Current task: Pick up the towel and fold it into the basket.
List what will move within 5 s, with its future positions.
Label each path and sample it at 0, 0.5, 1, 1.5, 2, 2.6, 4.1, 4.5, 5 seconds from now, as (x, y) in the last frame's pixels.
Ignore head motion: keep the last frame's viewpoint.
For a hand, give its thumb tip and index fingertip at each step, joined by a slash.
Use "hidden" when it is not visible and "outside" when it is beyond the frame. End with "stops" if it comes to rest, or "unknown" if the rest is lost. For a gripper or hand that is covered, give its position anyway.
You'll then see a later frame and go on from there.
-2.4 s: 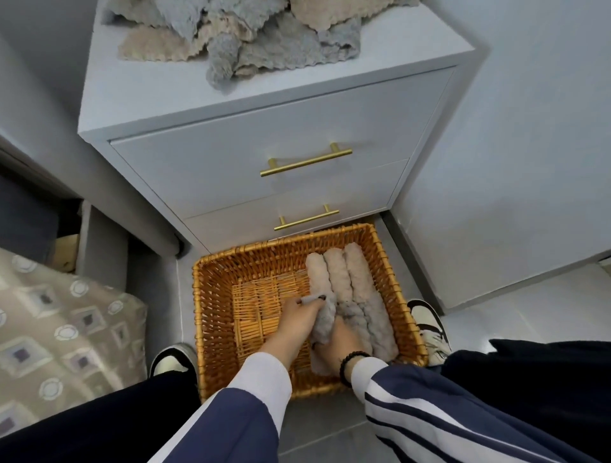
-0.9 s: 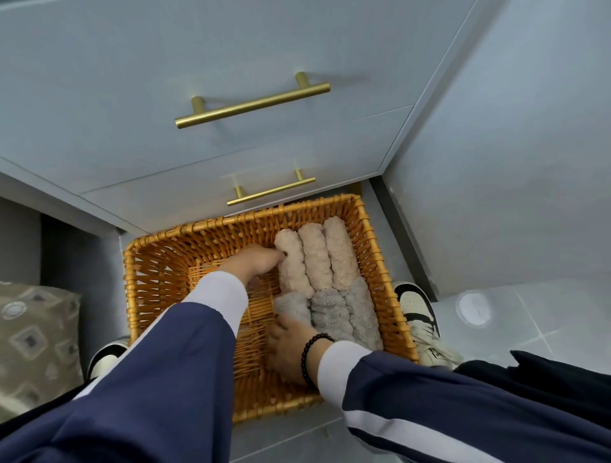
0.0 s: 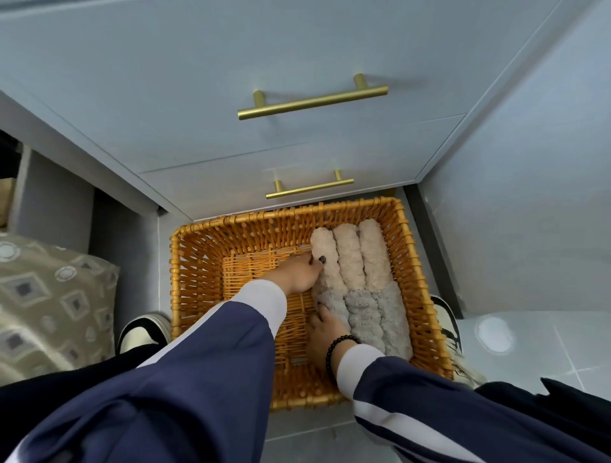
gray textured towel: (334, 317) (329, 324) outside stops
beige textured towel: hidden hidden outside outside outside outside outside (123, 220) hidden
left hand: (321, 257)/(314, 264) (306, 262)/(305, 282) (324, 226)/(311, 240) (333, 212)/(290, 217) unknown
right hand: (313, 353)/(306, 333) (320, 351)/(315, 345) (357, 294)/(355, 279) (465, 346)/(396, 331) unknown

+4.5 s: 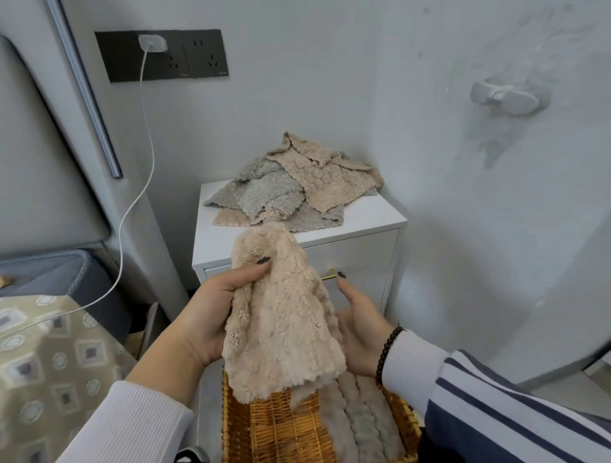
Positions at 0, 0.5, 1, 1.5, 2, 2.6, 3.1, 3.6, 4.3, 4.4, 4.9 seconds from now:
beige textured towel: (281, 315) (260, 308) (303, 294) (304, 285) (306, 276) (312, 257) (316, 266) (314, 255) (327, 256) (326, 254) (311, 257)
left hand: (269, 272)/(291, 274) (256, 263)/(273, 264) (231, 274)/(246, 278) (225, 310)/(222, 276) (221, 273)/(214, 279) (220, 253)/(209, 239) (223, 254)/(213, 236) (219, 261)/(218, 225) (222, 262)/(234, 231) (213, 261)/(234, 233) (212, 252)/(200, 216)
right hand: (330, 278)/(290, 321) (305, 286)/(268, 314) (342, 249)/(346, 249) (361, 245)/(369, 223) (376, 246)/(379, 248) (391, 232)/(396, 214) (395, 218)/(395, 209) (401, 222)/(396, 206) (416, 225)/(408, 211) (414, 224)/(409, 210) (394, 217)/(392, 204)

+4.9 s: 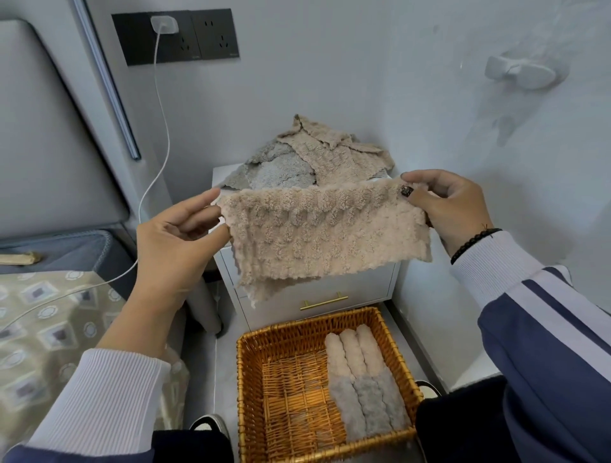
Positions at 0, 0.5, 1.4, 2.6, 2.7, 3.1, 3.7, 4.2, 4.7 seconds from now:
beige textured towel: (323, 234) (309, 239) (301, 235) (303, 235) (303, 239) (290, 273) (308, 257) (310, 233) (302, 255)
left hand: (229, 226)/(219, 191) (209, 214)/(201, 208) (201, 223)/(184, 221) (212, 218)/(208, 207) (214, 224)/(207, 211) (210, 234)/(210, 204) (219, 238)/(218, 231) (210, 207)/(219, 205) (222, 215)/(221, 218)
right hand: (405, 194)/(403, 180) (388, 204)/(387, 178) (386, 197)/(392, 173) (374, 204)/(396, 185) (375, 209)/(396, 183) (360, 279)/(342, 261) (375, 256)/(366, 238) (378, 200)/(360, 198) (366, 192)/(373, 191)

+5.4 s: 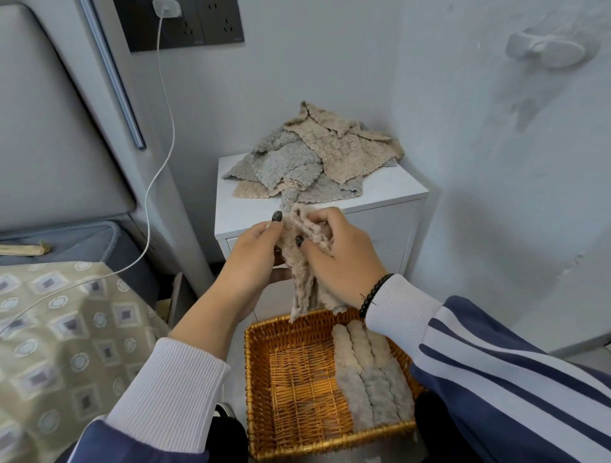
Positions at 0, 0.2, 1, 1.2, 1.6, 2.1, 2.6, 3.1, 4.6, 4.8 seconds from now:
beige textured towel: (304, 258) (304, 251) (293, 260) (300, 257) (334, 274) (352, 289) (342, 247) (349, 243) (295, 272) (290, 287)
left hand: (278, 221)/(299, 231) (277, 210)/(304, 232) (265, 233)/(273, 215) (267, 233)/(273, 222) (301, 254)/(306, 236) (336, 260)/(340, 257) (314, 222)/(320, 230) (316, 256)/(320, 232) (290, 286)/(279, 236) (281, 295)/(278, 256)
right hand: (299, 238)/(304, 221) (286, 250)/(289, 218) (315, 253)/(317, 238) (321, 254)/(319, 238) (341, 251)/(341, 236) (360, 256)/(357, 238) (356, 248)/(342, 244) (380, 238)/(360, 220) (302, 301)/(291, 256) (297, 309)/(288, 284)

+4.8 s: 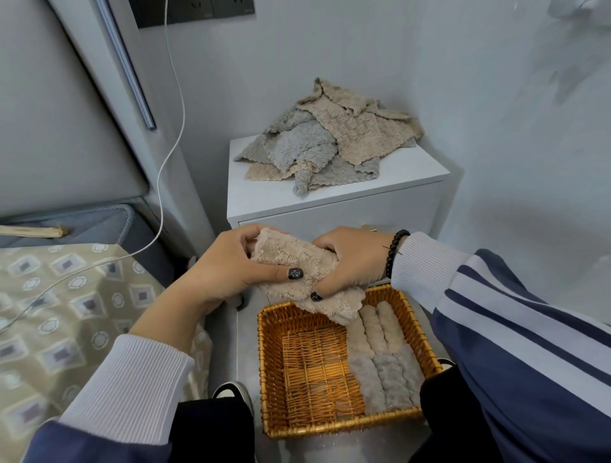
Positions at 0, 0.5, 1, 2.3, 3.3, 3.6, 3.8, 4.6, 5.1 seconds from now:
beige textured towel: (304, 272) (329, 266) (325, 317) (333, 336) (346, 335) (344, 333) (341, 339) stops
left hand: (295, 279)/(290, 240) (298, 270)/(296, 268) (321, 295)/(317, 303) (333, 328)/(331, 331) (348, 325)/(344, 331) (337, 316)/(336, 319) (330, 311)/(329, 312) (286, 247)/(294, 239) (259, 195)/(270, 187)
right hand: (310, 294)/(301, 269) (331, 282)/(341, 280) (320, 336)/(325, 319) (334, 346)/(331, 345) (349, 345)/(361, 333) (360, 341)/(362, 329) (357, 329)/(359, 318) (336, 245)/(337, 237) (317, 206)/(319, 190)

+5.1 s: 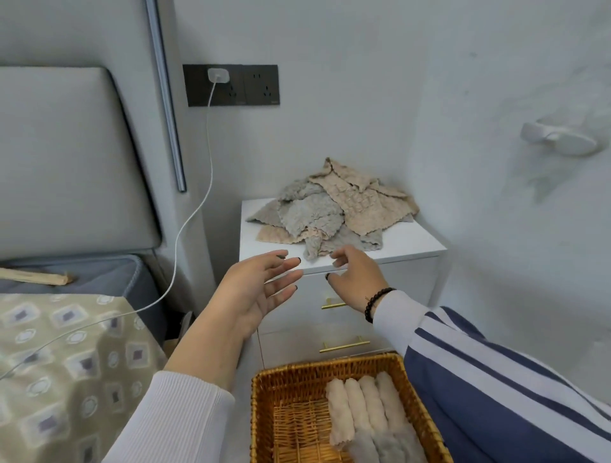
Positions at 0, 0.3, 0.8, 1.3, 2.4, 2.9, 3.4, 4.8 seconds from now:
gray textured towel: (309, 211) (309, 211) (304, 199) (314, 212) (322, 361) (372, 340) (375, 351) (358, 294)
left hand: (280, 260)/(290, 253) (258, 245)/(264, 238) (261, 242)/(268, 235) (291, 237)/(301, 250) (338, 283)/(362, 308) (339, 329)/(335, 299) (349, 282)/(353, 306) (320, 273)/(345, 267)
right hand: (328, 271)/(329, 257) (298, 226)/(303, 209) (309, 210)/(304, 210) (318, 215)/(314, 209) (337, 333)/(324, 277) (406, 265)/(401, 270) (383, 265)/(376, 284) (419, 253)/(397, 247)

